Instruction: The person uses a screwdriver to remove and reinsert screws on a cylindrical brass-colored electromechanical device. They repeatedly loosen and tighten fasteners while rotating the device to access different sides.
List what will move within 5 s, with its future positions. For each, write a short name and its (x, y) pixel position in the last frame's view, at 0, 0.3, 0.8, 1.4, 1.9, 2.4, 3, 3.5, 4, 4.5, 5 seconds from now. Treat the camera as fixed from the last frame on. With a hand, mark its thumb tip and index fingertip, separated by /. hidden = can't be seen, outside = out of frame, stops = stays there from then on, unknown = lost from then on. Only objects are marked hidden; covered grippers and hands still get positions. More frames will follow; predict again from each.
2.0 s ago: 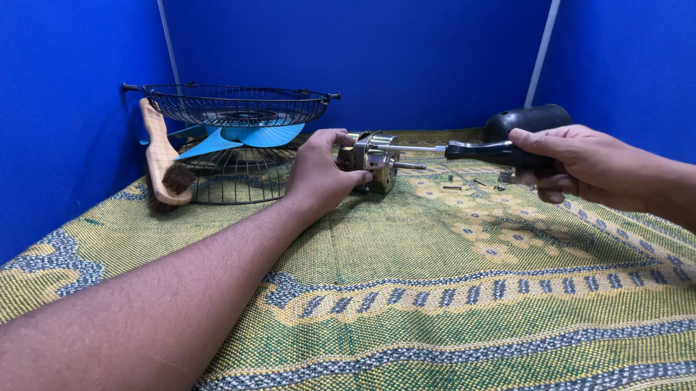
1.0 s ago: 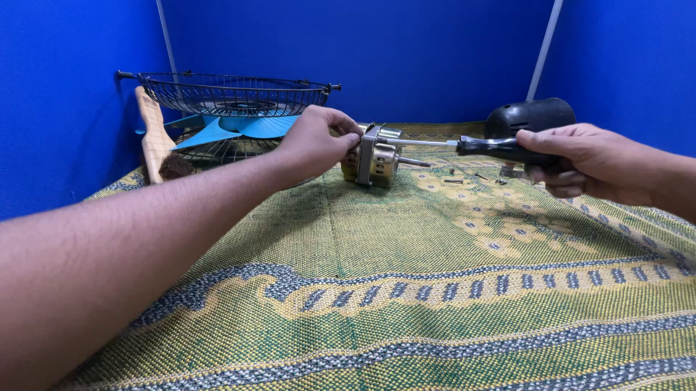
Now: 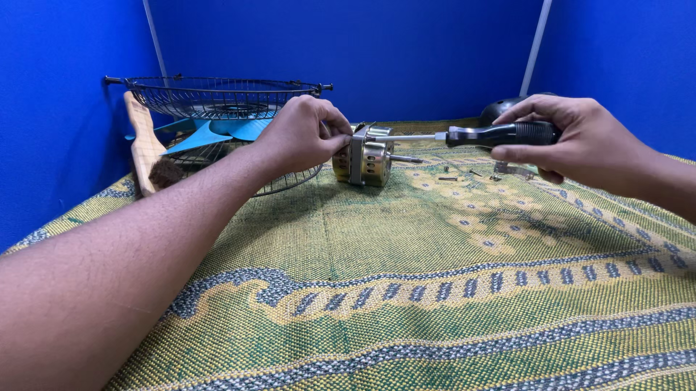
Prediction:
brass-colored fan motor: (362, 155) (363, 154) (366, 155) (365, 155) (366, 156) (375, 157) stops
black-handled screwdriver: (464, 136) (464, 146) (467, 160) (461, 149) (460, 160) (465, 148) (462, 153) (461, 145) (461, 156) (458, 148) (460, 135)
left hand: (341, 140)/(346, 138) (343, 140)/(344, 138) (346, 141)/(347, 139) (350, 139)/(355, 124) (351, 139)/(353, 127) (368, 121)/(379, 130) (368, 123)/(380, 131) (370, 124)/(380, 134) (364, 125)/(376, 133) stops
right hand: (508, 157)/(503, 134) (506, 165)/(498, 148) (492, 150)/(483, 180) (480, 172)/(472, 145) (484, 162)/(473, 177) (475, 166)/(463, 143) (470, 166)/(471, 165) (471, 160)/(459, 143) (468, 150)/(482, 180) (464, 166)/(464, 148) (479, 153)/(479, 129)

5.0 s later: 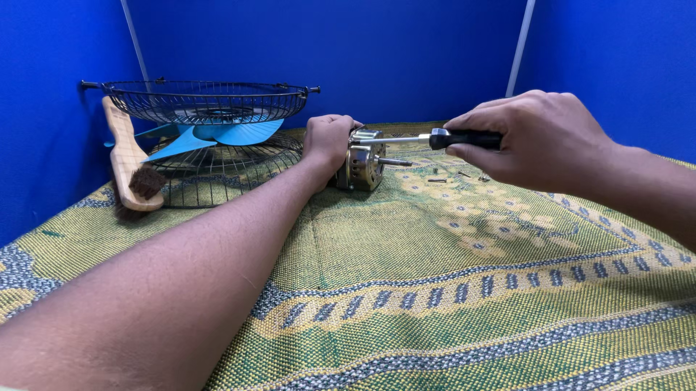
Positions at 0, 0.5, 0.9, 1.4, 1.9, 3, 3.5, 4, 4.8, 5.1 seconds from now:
brass-colored fan motor: (360, 160) (361, 161) (357, 167) (351, 164) (343, 164) (345, 164) (359, 164) (345, 161) (362, 166) (363, 164)
black-handled screwdriver: (443, 138) (439, 158) (431, 163) (471, 127) (454, 148) (465, 202) (462, 201) (467, 192) (464, 187) (461, 187)
left hand: (346, 126)/(360, 135) (348, 126)/(361, 136) (344, 129)/(360, 138) (357, 131)/(347, 134) (345, 198)/(343, 126) (356, 185)/(342, 145) (342, 204)/(368, 125) (355, 176)/(328, 134) (367, 198)/(335, 167) (380, 192)/(315, 156)
right hand: (461, 155)/(461, 132) (450, 178)/(448, 165) (435, 163)/(448, 189) (475, 119)/(475, 153) (465, 158)/(466, 159) (483, 165)/(489, 173) (460, 211)/(459, 195) (466, 203)/(466, 183) (466, 200)/(467, 179) (464, 197)/(470, 180)

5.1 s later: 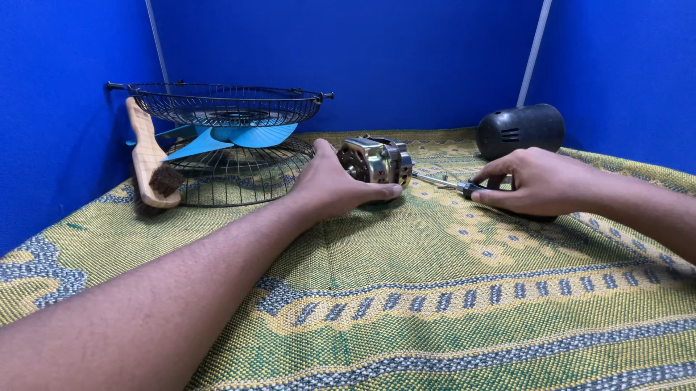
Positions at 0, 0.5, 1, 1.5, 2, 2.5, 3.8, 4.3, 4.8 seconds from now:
brass-colored fan motor: (376, 165) (387, 170) (385, 173) (381, 172) (380, 181) (378, 178) stops
black plastic motor cover: (521, 131) (523, 133) (525, 131) (458, 76) (453, 106) (454, 127) (564, 139) stops
bent metal bracket: (509, 177) (509, 177) (509, 177) (509, 177) hidden hidden hidden (486, 130) (412, 163)
left hand: (393, 194)/(329, 156) (406, 200)/(350, 149) (391, 188)/(360, 162) (372, 149)/(369, 146) (388, 174)/(381, 175) (383, 184)/(376, 173) (375, 179)/(360, 165) (370, 158)/(351, 160) (371, 163)/(354, 166)
right hand: (476, 201)/(483, 185) (506, 146)/(571, 119) (505, 144)/(575, 120) (486, 81)/(474, 85) (531, 116)/(454, 119) (496, 119)/(478, 125) (500, 180)/(505, 173) (499, 139)/(496, 138) (436, 166)/(431, 166)

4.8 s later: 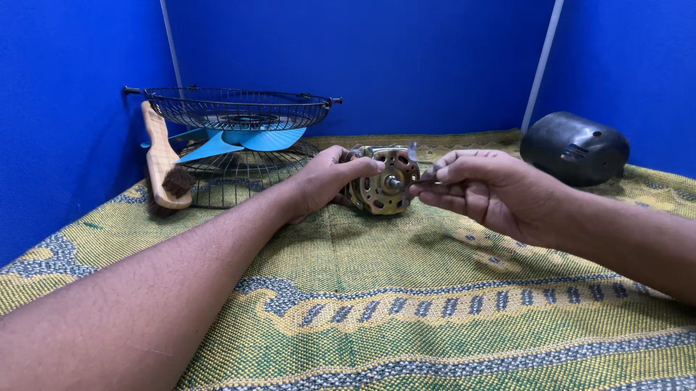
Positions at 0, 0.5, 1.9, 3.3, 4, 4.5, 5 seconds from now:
brass-colored fan motor: (384, 179) (383, 179) (380, 180) (383, 181) (386, 179) (374, 175) (348, 182)
bent metal bracket: (420, 168) (401, 177) (397, 199) (397, 201) (399, 199) (415, 177) (404, 199)
left hand: (380, 167)/(362, 170) (382, 163)/(367, 173) (374, 204)/(365, 162) (375, 210)/(366, 172) (383, 193)/(365, 167) (364, 198)/(334, 158) (337, 210)/(348, 135)
right hand: (444, 172)/(439, 171) (421, 194)/(415, 194) (412, 227)/(412, 213) (418, 200)/(424, 208) (414, 219)/(410, 215) (434, 196)/(426, 193) (430, 223)/(419, 217)

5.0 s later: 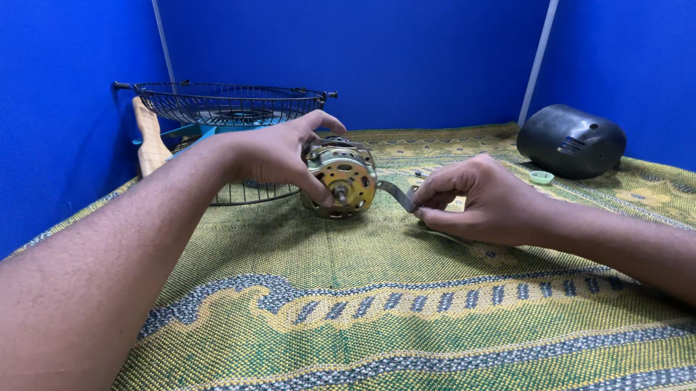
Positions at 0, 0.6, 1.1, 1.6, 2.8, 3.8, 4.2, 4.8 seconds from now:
brass-colored fan motor: (340, 177) (373, 170) (355, 161) stops
black-handled screwdriver: hidden hidden (493, 202) (493, 202) (493, 202) (493, 202) (493, 202) (477, 174)
bent metal bracket: (397, 194) (399, 200) (417, 188) (450, 191) (453, 212) (467, 209) (455, 204) (398, 218)
left hand: (330, 206)/(340, 130) (372, 213)/(362, 131) (401, 179)/(398, 175) (427, 187)/(425, 188) (435, 193)/(420, 193) (437, 199)/(431, 191) (418, 188)/(412, 179) (370, 203)/(366, 201)
right hand: (424, 217)/(413, 212) (417, 216)/(416, 210) (453, 190)/(440, 184) (527, 191)/(522, 189) (445, 191)/(433, 183) (451, 187)/(439, 183) (452, 190)/(437, 177) (503, 188)/(524, 201)

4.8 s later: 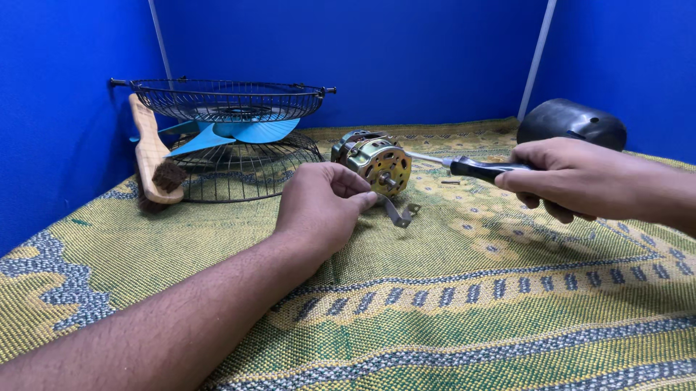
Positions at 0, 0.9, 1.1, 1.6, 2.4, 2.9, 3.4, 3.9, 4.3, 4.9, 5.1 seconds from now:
brass-colored fan motor: (374, 163) (374, 163) (374, 163) (374, 163) (378, 157) (384, 152) stops
black-handled screwdriver: (478, 169) (492, 222) (483, 205) (472, 212) (405, 129) (494, 104) (484, 192) (484, 198) (483, 201) (474, 205) (474, 206)
bent metal bracket: (399, 214) (411, 182) (410, 172) (395, 190) (377, 195) (413, 178) stops
left hand: (370, 199)/(367, 198) (379, 192)/(376, 192) (389, 180)/(383, 179) (368, 193)/(365, 192) (355, 187)/(353, 182) (388, 170)/(384, 165) (380, 175)/(380, 169) (383, 181)/(383, 174) (383, 181)/(383, 174) (380, 184)/(372, 170) (380, 185)/(369, 174)
right hand: (503, 183)/(524, 196) (526, 253)/(532, 243) (517, 226)/(532, 222) (498, 229)/(514, 227) (407, 167)/(421, 167) (489, 130)/(503, 148) (505, 214)/(510, 221) (502, 220)/(506, 225) (492, 234)/(485, 187) (495, 241)/(496, 220) (488, 240)/(493, 217)

